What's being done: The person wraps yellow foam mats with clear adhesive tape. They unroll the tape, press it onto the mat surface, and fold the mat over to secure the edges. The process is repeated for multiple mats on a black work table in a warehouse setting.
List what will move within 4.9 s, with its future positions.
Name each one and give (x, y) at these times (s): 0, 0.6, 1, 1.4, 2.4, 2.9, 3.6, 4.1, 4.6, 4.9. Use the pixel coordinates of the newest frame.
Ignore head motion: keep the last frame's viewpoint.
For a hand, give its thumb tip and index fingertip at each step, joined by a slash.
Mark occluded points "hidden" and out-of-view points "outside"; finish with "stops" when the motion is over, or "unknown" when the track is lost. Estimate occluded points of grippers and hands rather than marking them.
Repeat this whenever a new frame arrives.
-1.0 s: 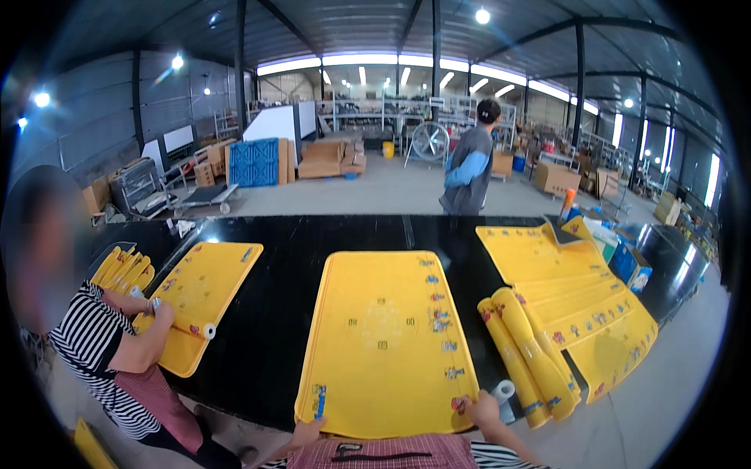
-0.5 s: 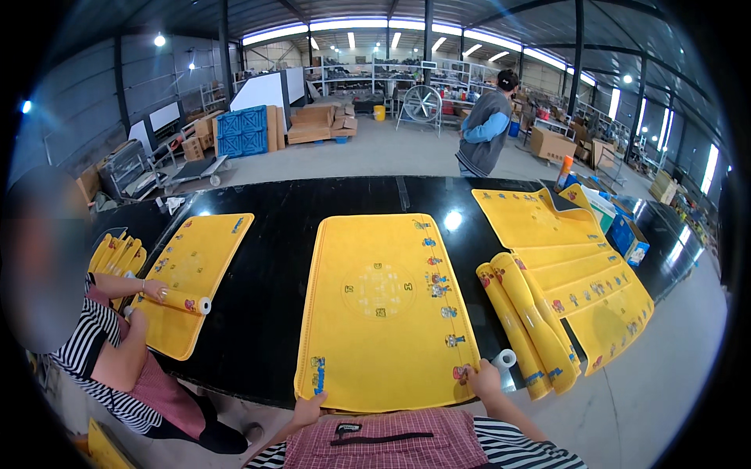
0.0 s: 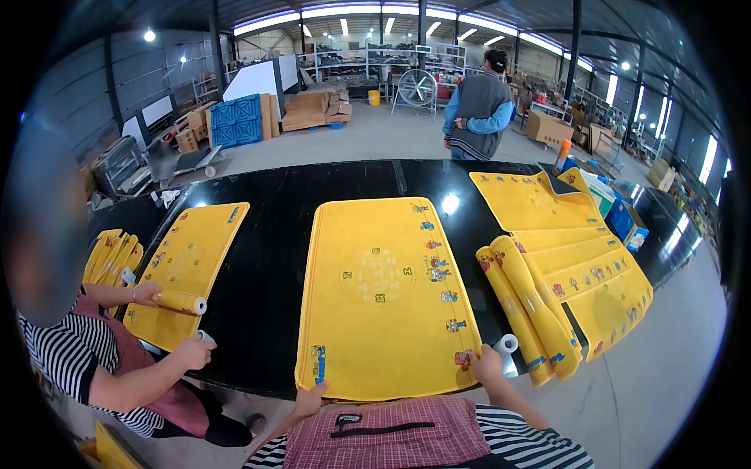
yellow foam mat with black backing: (379, 280) (380, 281) (379, 281) (379, 281) (378, 281) (377, 283) (380, 281) (379, 283) (408, 217) (400, 241)
left hand: (325, 382)/(323, 375) (326, 384)/(325, 374) (326, 383)/(325, 375) (325, 382)/(324, 375) (324, 382)/(324, 374) (339, 389)/(347, 385) (343, 389)/(343, 385) (314, 322)/(317, 315) (229, 142)/(227, 94) (320, 122)/(304, 92)
right hand: (470, 354)/(480, 357) (470, 354)/(481, 357) (470, 353)/(480, 357) (471, 354)/(480, 356) (470, 350)/(469, 353) (473, 367)/(458, 358) (458, 375)/(458, 367) (484, 304)/(476, 300) (568, 158)/(566, 106) (475, 127)/(478, 102)

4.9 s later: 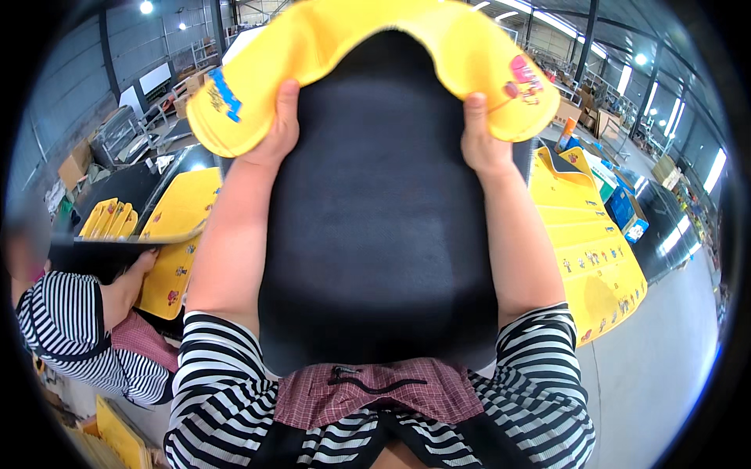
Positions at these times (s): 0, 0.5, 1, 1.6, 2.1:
yellow foam mat with black backing: (379, 205) (369, 235) (370, 252) (367, 257) (368, 258)
left hand: (299, 82)/(283, 52) (319, 282)/(314, 259) (297, 325)/(289, 316) (299, 350)/(287, 332) (297, 348)/(287, 337)
right hand: (465, 89)/(471, 64) (422, 308)/(427, 285) (456, 332)/(466, 315) (458, 334)/(458, 325) (456, 331)/(459, 326)

